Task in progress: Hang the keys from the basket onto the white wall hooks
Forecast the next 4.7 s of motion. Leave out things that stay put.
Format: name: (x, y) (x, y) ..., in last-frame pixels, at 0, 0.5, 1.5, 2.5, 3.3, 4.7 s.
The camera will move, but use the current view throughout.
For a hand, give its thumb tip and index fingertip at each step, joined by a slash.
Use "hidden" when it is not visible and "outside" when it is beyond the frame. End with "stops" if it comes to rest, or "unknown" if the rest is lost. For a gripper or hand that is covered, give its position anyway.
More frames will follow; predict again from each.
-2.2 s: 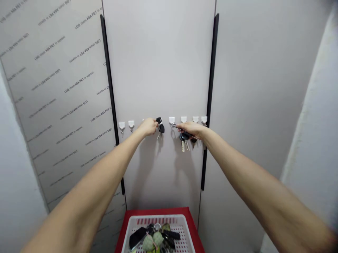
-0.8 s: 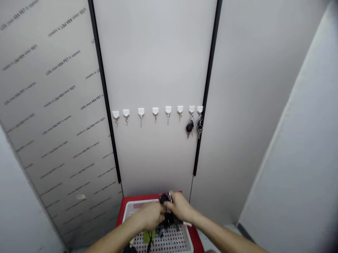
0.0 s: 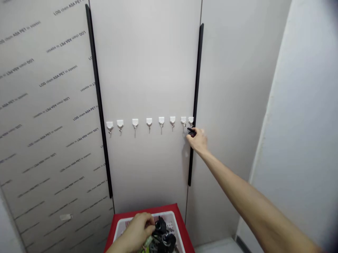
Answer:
lanyard keys with neon yellow tag: (147, 247) (147, 247) (147, 247) (147, 247) (137, 244) (118, 222)
key with round black and red fob: (191, 132) (183, 134) (163, 167) hidden hidden outside
black-headed keys on ring: (190, 132) (189, 128) (163, 157) hidden hidden hidden
left hand: (152, 226)/(155, 229) (151, 230)/(152, 232) (138, 221)/(140, 223) (136, 172)/(141, 193) (135, 224)/(134, 227) (118, 211)/(120, 213)
right hand: (187, 135)/(189, 130) (188, 130)/(186, 128) (165, 156)/(165, 158) (158, 172)/(155, 192) (148, 231)/(144, 227) (160, 233)/(156, 235)

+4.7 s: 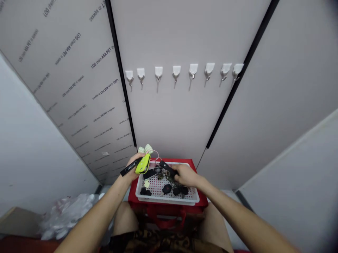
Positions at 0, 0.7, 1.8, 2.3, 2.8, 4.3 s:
lanyard keys with neon yellow tag: (145, 162) (164, 178) (128, 124) (131, 125) (135, 124) (135, 124)
black fob with leather strap: (151, 173) (151, 173) (151, 173) (151, 173) (151, 173) (150, 141)
left hand: (144, 155)/(145, 156) (169, 160)/(171, 157) (127, 90)/(128, 96) (131, 100)/(130, 100) (128, 99)/(125, 90) (150, 128)/(154, 131)
right hand: (179, 175)/(175, 176) (171, 144)/(166, 145) (127, 80)/(127, 85) (131, 92)/(131, 88) (130, 96)/(128, 89) (147, 112)/(149, 106)

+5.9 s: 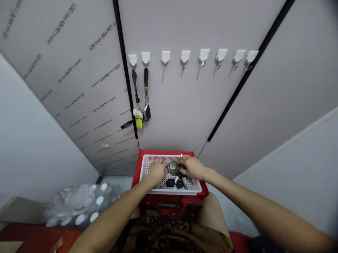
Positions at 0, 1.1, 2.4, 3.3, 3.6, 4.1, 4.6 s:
key ring with brass charm: (172, 168) (167, 131) (162, 89) stops
black keys with metal clip: hidden hidden hidden (160, 155) (162, 150) (165, 143) (176, 94)
left hand: (164, 171)/(167, 165) (161, 131)/(164, 123) (180, 175)/(180, 165) (159, 148)/(157, 148) (162, 144)/(161, 143) (160, 136)/(157, 136) (178, 97)/(178, 88)

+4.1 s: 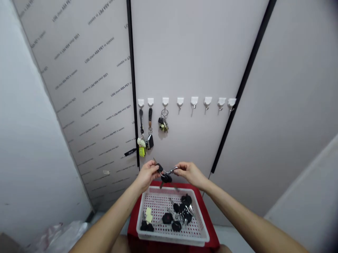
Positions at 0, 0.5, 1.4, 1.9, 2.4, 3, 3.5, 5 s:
black keys with metal clip: (165, 174) (174, 130) (178, 128) stops
small black key set: hidden hidden hidden (177, 209) (173, 192) (173, 180) (193, 124) (191, 122)
large bunch of black-headed keys: (185, 209) (185, 209) (185, 209) (185, 209) (185, 209) (185, 209) (185, 209) (178, 192)
left hand: (160, 167)/(158, 166) (175, 133)/(175, 126) (176, 170)/(178, 164) (174, 208)/(176, 208) (172, 193)/(173, 191) (176, 175)/(178, 172) (192, 130)/(194, 126) (174, 187)/(173, 188)
right hand: (174, 172)/(174, 173) (177, 118)/(178, 120) (183, 158)/(180, 155) (187, 212)/(182, 208) (175, 192)/(174, 192) (179, 176)/(175, 173) (198, 115)/(198, 118) (191, 196)/(183, 191)

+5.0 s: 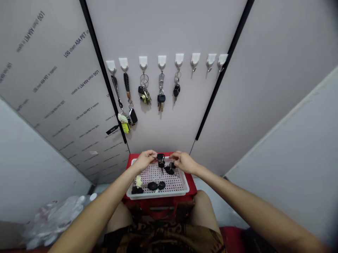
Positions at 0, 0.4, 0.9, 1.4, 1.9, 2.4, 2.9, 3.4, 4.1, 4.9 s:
large bunch of black-headed keys: (162, 160) (163, 152) (162, 149) (163, 148) (176, 118) (191, 85) (190, 84) (192, 81) stops
key with round black and red fob: (154, 186) (154, 186) (154, 186) (154, 186) (154, 186) (154, 186) (154, 186) (158, 185) (162, 152) (210, 76)
left hand: (159, 156)/(158, 158) (159, 146)/(158, 146) (156, 143)/(155, 141) (160, 140)/(159, 139) (180, 122)/(180, 109) (187, 96)/(189, 81) (184, 103)/(186, 91) (154, 189)/(156, 186) (166, 154)/(165, 153) (212, 87)/(207, 75)
right hand: (176, 161)/(168, 159) (165, 151)/(164, 152) (169, 146)/(169, 148) (167, 147)/(166, 147) (182, 114)/(183, 116) (196, 76)/(197, 79) (201, 75)/(198, 75) (168, 183)/(164, 180) (167, 156)/(164, 150) (219, 64)/(221, 67)

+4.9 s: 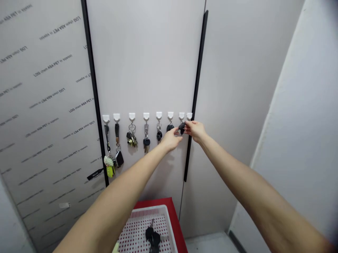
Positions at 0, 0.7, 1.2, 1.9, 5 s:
black-headed keys on ring: (153, 238) (152, 244) (150, 238) (172, 172) (194, 125)
left hand: (182, 139)/(178, 128) (151, 237)/(154, 225) (146, 230)/(148, 230) (169, 179)/(171, 171) unknown
right hand: (185, 122)/(186, 124) (162, 218)/(159, 217) (150, 235)/(152, 237) (176, 165)/(175, 170) unknown

